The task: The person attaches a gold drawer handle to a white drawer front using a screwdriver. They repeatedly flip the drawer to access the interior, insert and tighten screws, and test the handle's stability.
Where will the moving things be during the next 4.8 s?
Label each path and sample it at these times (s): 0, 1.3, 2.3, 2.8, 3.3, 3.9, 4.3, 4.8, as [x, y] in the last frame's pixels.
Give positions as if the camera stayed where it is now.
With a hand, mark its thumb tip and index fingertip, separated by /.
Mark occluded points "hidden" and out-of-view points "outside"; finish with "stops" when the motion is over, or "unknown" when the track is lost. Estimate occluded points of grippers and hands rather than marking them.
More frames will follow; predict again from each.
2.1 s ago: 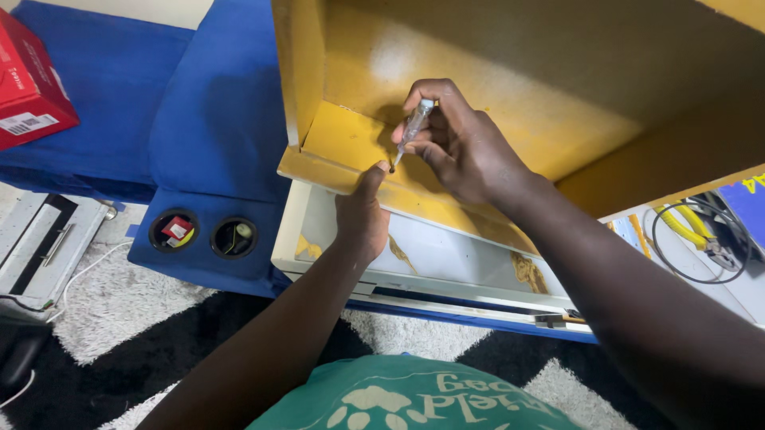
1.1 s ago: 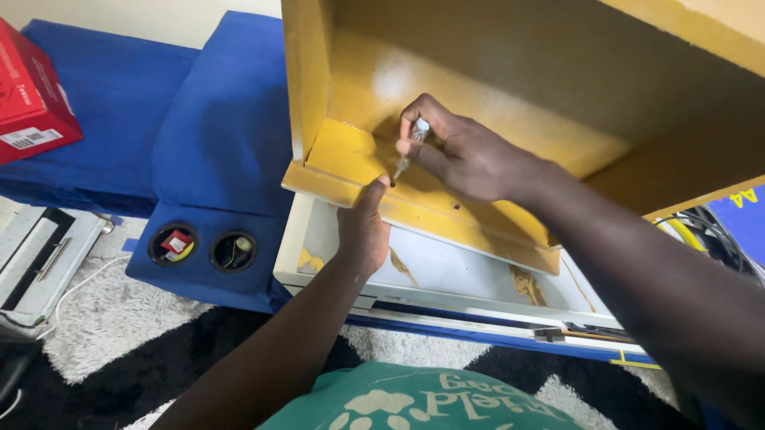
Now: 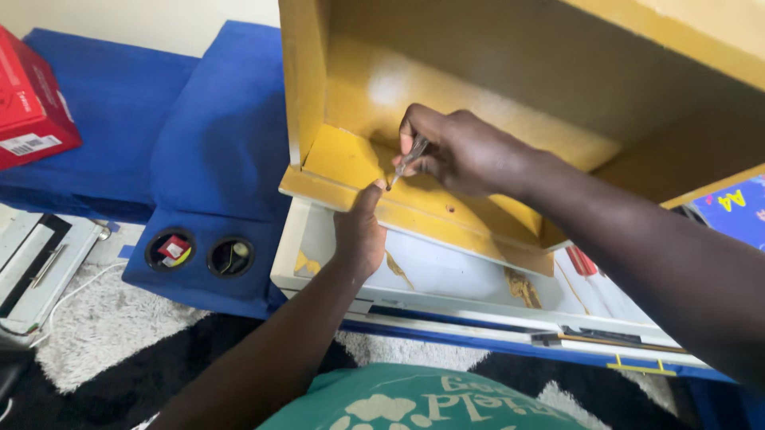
wooden drawer with white front and gold handle: [496, 102] [494, 103] [505, 99] [503, 97] [499, 101] [499, 98] [478, 92] [458, 100]
clear-handled tester screwdriver: [409, 156] [420, 160] [405, 151] [417, 154] [408, 156] [414, 145] [476, 145] [450, 219]
right hand: [408, 165]/[408, 147] [403, 169]/[428, 135] [401, 164]/[400, 137] [396, 156]/[431, 140] [417, 164]/[410, 143] [390, 160]/[420, 138] [454, 153]/[455, 147] [455, 231]/[438, 200]

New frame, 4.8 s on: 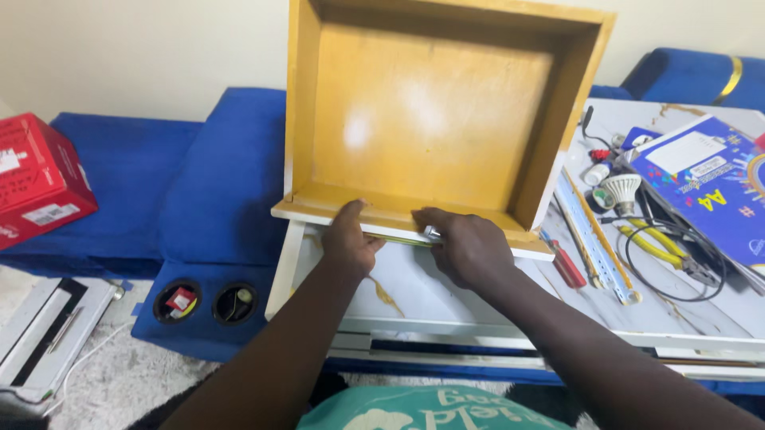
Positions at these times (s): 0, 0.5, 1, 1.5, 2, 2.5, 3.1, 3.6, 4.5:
wooden drawer with white front and gold handle: [430, 125] [424, 119] [412, 144] [410, 155] [416, 153] [413, 153] [420, 135] [421, 140] [442, 141]
clear-handled tester screwdriver: [433, 234] [432, 213] [432, 192] [461, 186] [455, 197] [452, 200] [438, 240] [439, 265] [460, 238]
left hand: [360, 200]/[361, 197] [339, 201]/[358, 197] [364, 205]/[353, 201] [360, 204]/[364, 204] [379, 214]/[383, 212] [384, 216]/[403, 226] [404, 190]/[415, 202] [390, 204]/[410, 213] [407, 229]/[406, 225]
right hand: [438, 245]/[420, 217] [440, 226]/[421, 204] [436, 212]/[423, 187] [450, 222]/[442, 187] [435, 242]/[450, 192] [436, 242]/[450, 195] [432, 251]/[435, 221] [443, 268]/[429, 243] [440, 240]/[444, 231]

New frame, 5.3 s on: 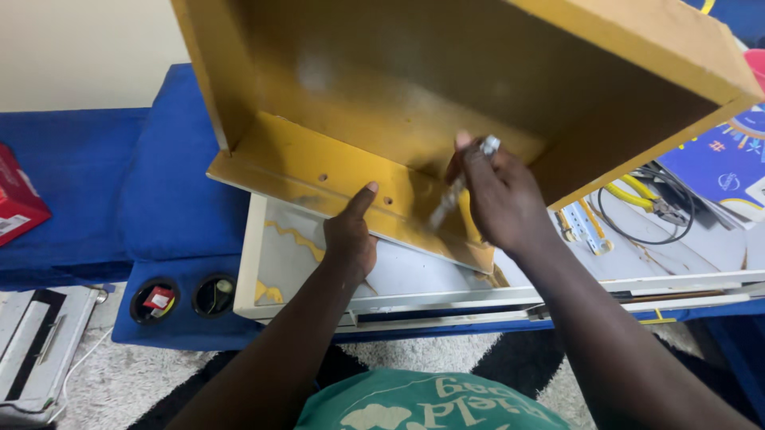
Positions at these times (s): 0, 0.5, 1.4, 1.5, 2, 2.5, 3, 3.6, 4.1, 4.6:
wooden drawer with white front and gold handle: [436, 96] [432, 87] [424, 92] [424, 94] [427, 88] [431, 94] [427, 92] [432, 89] [422, 95] [408, 90]
clear-handled tester screwdriver: [463, 182] [429, 161] [410, 164] [411, 165] [405, 161] [408, 172] [417, 166] [412, 187] [418, 183] [615, 75]
right hand: [466, 151]/[456, 181] [428, 171]/[431, 147] [410, 177]/[410, 151] [412, 176]/[411, 153] [397, 177]/[410, 151] [402, 184]/[402, 167] [397, 177]/[423, 162] [401, 197]/[393, 185] [389, 194]/[404, 185] [553, 87]/[562, 78]

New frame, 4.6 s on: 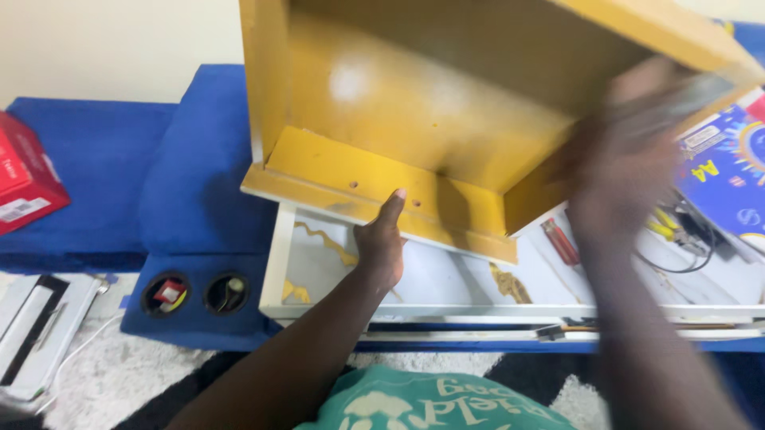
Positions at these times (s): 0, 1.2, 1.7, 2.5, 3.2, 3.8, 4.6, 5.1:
wooden drawer with white front and gold handle: [442, 105] [453, 118] [442, 114] [454, 110] [457, 110] stops
clear-handled tester screwdriver: [663, 105] [753, 52] [411, 160] [389, 169] [368, 173] [376, 178] [380, 175] [370, 166]
left hand: [398, 197]/[393, 192] [350, 181]/[341, 165] [343, 188]/[324, 180] [349, 186]/[336, 176] [349, 186]/[338, 178] [350, 188]/[337, 178] [349, 187]/[333, 176] [348, 188]/[329, 178]
right hand: [600, 113]/[608, 104] [648, 72]/[656, 37] [410, 140]/[407, 157] [380, 171]/[396, 166] [370, 177]/[368, 161] [366, 175]/[388, 160] [366, 180]/[389, 158] [366, 173]/[367, 145]

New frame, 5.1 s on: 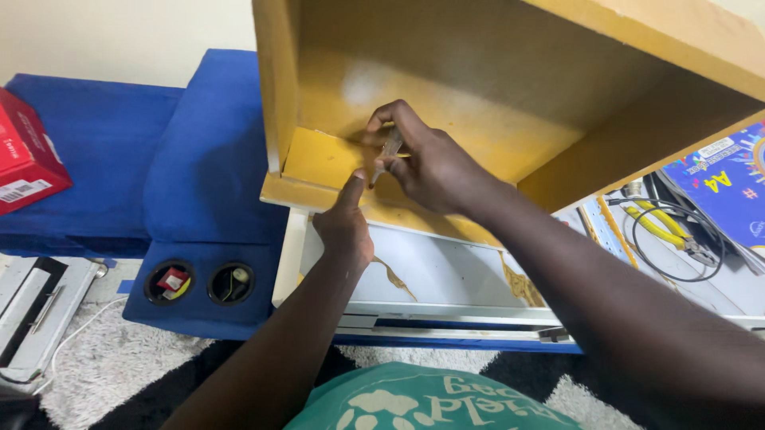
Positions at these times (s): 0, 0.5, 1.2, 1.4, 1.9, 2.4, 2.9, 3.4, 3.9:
wooden drawer with white front and gold handle: [478, 102] [478, 102] [450, 102] [438, 103] [411, 137] [409, 153] [407, 151] [392, 147] [401, 140]
clear-handled tester screwdriver: [386, 153] [400, 162] [635, 152] [604, 120] [544, 125] [529, 133] [529, 130] [392, 172] [390, 150]
left hand: [359, 176]/[340, 165] [360, 172]/[347, 161] [363, 180]/[338, 173] [350, 184]/[335, 181] [325, 173]/[327, 186] [378, 213]/[385, 215] [380, 217]/[388, 215] [326, 238]/[335, 240] [354, 225]/[377, 238]
right hand: [382, 160]/[384, 132] [373, 168]/[408, 163] [588, 138]/[617, 150] [577, 123]/[581, 127] [529, 135]/[533, 157] [514, 143]/[525, 159] [512, 143]/[523, 158] [396, 183]/[402, 176] [386, 153]/[395, 142]

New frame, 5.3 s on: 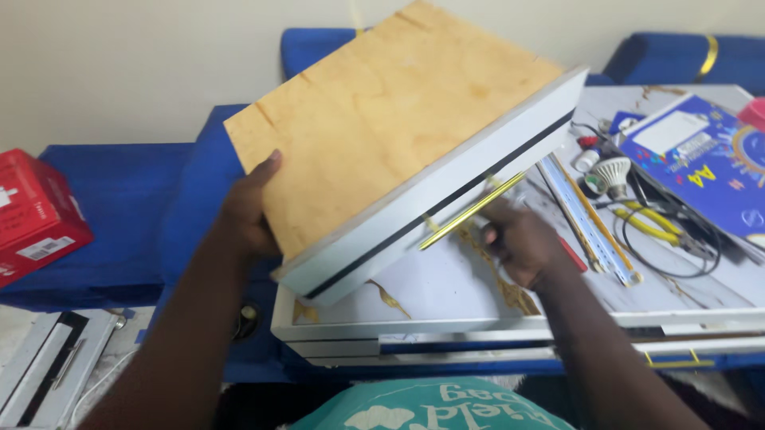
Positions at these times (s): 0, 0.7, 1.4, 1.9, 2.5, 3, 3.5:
wooden drawer with white front and gold handle: [400, 149] [388, 187] [391, 190] [376, 187] [376, 186] [402, 185] [374, 198]
clear-handled tester screwdriver: [480, 222] [472, 283] [478, 283] [609, 162] [441, 100] [495, 150] hidden
left hand: [279, 155]/[317, 160] [282, 164]/[301, 179] [290, 161]/[305, 177] [298, 117]/[286, 130] [442, 215]/[425, 242] [359, 201]/[341, 215] [327, 151]/[279, 163]
right hand: [491, 207]/[479, 212] [453, 267]/[442, 277] [461, 265]/[439, 274] [582, 176]/[571, 185] [439, 117]/[454, 120] [512, 179]/[520, 179] [497, 208]/[491, 214]

